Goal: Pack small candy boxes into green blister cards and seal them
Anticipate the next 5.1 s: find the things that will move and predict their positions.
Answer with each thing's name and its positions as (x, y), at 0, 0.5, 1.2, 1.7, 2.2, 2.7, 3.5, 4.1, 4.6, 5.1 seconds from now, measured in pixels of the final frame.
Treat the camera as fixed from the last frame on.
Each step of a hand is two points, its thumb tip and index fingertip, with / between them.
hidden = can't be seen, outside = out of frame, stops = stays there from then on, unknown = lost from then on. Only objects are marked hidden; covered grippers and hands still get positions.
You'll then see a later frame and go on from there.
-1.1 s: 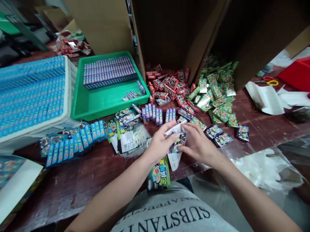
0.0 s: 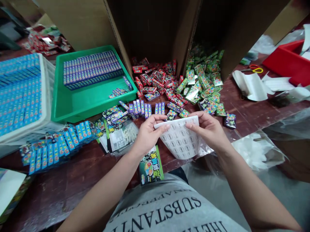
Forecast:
green blister card pack: (151, 164) (151, 164) (151, 164) (151, 164) (155, 161) (152, 165) (119, 162) (113, 197) outside outside
white sticker sheet: (180, 137) (180, 151) (187, 145) (187, 146) (187, 142) stops
left hand: (170, 126)/(166, 120) (170, 123)/(166, 135) (185, 146)/(188, 143) (185, 147)/(187, 146) (145, 138)/(149, 135) (146, 142)/(143, 132) (90, 172)/(83, 160) outside/(50, 214) outside outside
right hand: (188, 127)/(189, 119) (193, 124)/(198, 135) (193, 131)/(192, 128) (199, 129)/(195, 129) (159, 135)/(151, 116) (151, 140)/(140, 118) (151, 144)/(152, 146) unknown

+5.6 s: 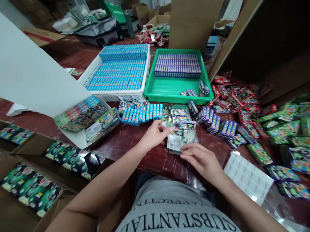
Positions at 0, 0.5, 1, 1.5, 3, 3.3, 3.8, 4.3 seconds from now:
green blister card pack: (176, 137) (164, 156) (163, 161) (164, 152) (161, 178) (160, 173) (162, 172) (162, 175)
left hand: (174, 128)/(165, 123) (167, 151)/(167, 138) (165, 162)/(165, 152) (154, 144)/(148, 133) (153, 154)/(153, 151) (152, 151)/(157, 144) (158, 140)/(159, 142) (158, 153)/(160, 155)
right hand: (185, 158)/(182, 157) (170, 146)/(166, 134) (171, 155)/(168, 148) (164, 144)/(165, 139) (159, 153)/(159, 150) (160, 143)/(160, 143) (162, 142)/(163, 143) (178, 135)/(168, 132)

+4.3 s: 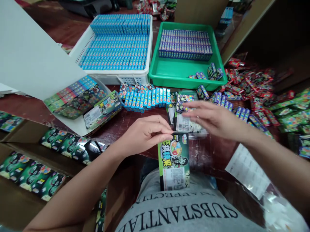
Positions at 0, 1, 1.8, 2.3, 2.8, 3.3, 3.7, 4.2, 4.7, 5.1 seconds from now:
green blister card pack: (174, 161) (144, 156) (147, 144) (145, 150) (148, 150) (151, 149) (155, 145) (159, 143) (161, 142) (162, 139)
blue candy box: hidden (168, 96) (191, 136) (182, 144) (188, 149) (189, 146) (194, 137) (197, 141) (201, 146) (205, 152)
purple candy box: hidden hidden (208, 163) (200, 172) (209, 177) (208, 172) (212, 164) (209, 167) (217, 171) (226, 175)
left hand: (173, 138)/(175, 140) (134, 127)/(136, 131) (128, 125)/(130, 133) (125, 132)/(128, 140) (127, 129)/(130, 137) (133, 129)/(134, 137) (137, 125)/(138, 134) (139, 121)/(140, 129) (144, 115)/(143, 124) (147, 112)/(146, 122)
right hand: (193, 119)/(182, 115) (165, 101)/(171, 92) (197, 152)/(191, 122) (191, 164)/(183, 129) (197, 169)/(185, 132) (198, 166)/(187, 130) (200, 156)/(198, 123) (200, 162)/(203, 128) (207, 166)/(207, 131) (215, 172)/(207, 134)

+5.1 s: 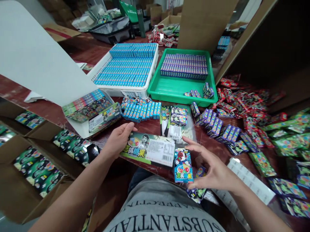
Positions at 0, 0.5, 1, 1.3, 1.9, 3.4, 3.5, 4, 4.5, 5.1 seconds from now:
green blister card pack: (148, 149) (159, 148) (171, 142) (171, 142) (184, 141) (160, 137) (162, 142) (144, 157) (144, 159) (153, 158)
blue candy box: (183, 166) (185, 150) (195, 137) (198, 143) hidden hidden hidden hidden hidden hidden
purple candy box: (197, 191) (199, 173) (211, 136) (217, 131) (214, 152) hidden hidden hidden hidden hidden
red candy box: hidden hidden hidden hidden hidden (218, 133) (204, 144) (183, 152) (175, 164) (179, 159)
green candy box: hidden hidden hidden hidden hidden (236, 148) (217, 157) (191, 161) (187, 169) (191, 161)
left hand: (136, 124)/(136, 132) (148, 130)/(145, 136) (153, 129)/(151, 134) (154, 126)/(152, 131) (168, 121)/(165, 125) (152, 121)/(149, 126) (153, 125)/(148, 131) (136, 141)/(131, 148) (137, 141)/(133, 147) (143, 141)/(140, 146)
right hand: (191, 187)/(186, 148) (197, 159)/(199, 132) (215, 133)/(221, 122) (219, 131)/(222, 121) (215, 143)/(212, 140) (222, 143)/(225, 126) (205, 157)/(210, 137) (179, 164)/(186, 142) (176, 178)/(174, 149) (189, 151)/(191, 135)

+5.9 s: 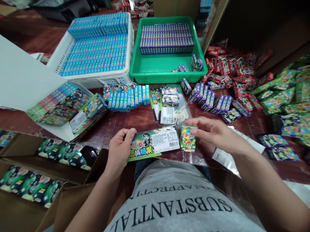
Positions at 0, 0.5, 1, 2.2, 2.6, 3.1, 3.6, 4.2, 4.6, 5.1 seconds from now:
white sticker sheet: (235, 152) (235, 152) (235, 152) (235, 152) (235, 152) (235, 152) (235, 152) (243, 152) (238, 151) (231, 152)
green blister card pack: (154, 143) (160, 136) (160, 133) (182, 150) (185, 154) (185, 148) (199, 151) (216, 157) (213, 162) (215, 158)
green candy box: (188, 139) (187, 117) (187, 118) (185, 125) hidden hidden hidden hidden hidden hidden
left hand: (135, 129)/(134, 135) (136, 128)/(137, 133) (134, 127)/(137, 132) (177, 138)/(170, 128) (183, 137)/(178, 130) (178, 125)/(180, 123) (194, 125)/(191, 126) (231, 136)/(226, 136) (238, 146)/(238, 148) (225, 137)/(225, 134)
right hand: (191, 129)/(187, 121) (191, 123)/(193, 107) (189, 125)/(192, 104) (194, 130)/(187, 125) (195, 138)/(188, 132) (197, 130)/(192, 121) (207, 132)/(203, 124) (248, 134)/(237, 128) (248, 133)/(244, 134) (253, 142)/(240, 124)

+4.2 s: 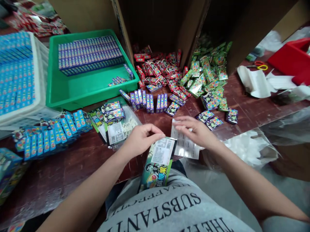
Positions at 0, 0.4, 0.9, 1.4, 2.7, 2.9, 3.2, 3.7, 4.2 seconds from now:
white sticker sheet: (185, 142) (187, 140) (179, 146) (179, 146) (179, 146) (179, 146) (179, 146) (179, 146) hidden
green blister card pack: (158, 164) (167, 163) (155, 166) (141, 178) (59, 205) (55, 219) (82, 209) (78, 213) (58, 219)
left hand: (164, 137)/(163, 138) (181, 139)/(180, 141) (158, 142)/(159, 138) (148, 151)/(142, 149) outside (53, 208)/(43, 189) (77, 179)/(81, 168) (76, 186)/(80, 177) outside/(7, 195)
right hand: (177, 128)/(171, 125) (186, 123)/(185, 125) (168, 141)/(161, 127) (151, 146)/(139, 127) (68, 169)/(84, 163) (43, 192)/(63, 180) (51, 156)/(69, 150) (76, 182)/(84, 178) (58, 194)/(52, 177)

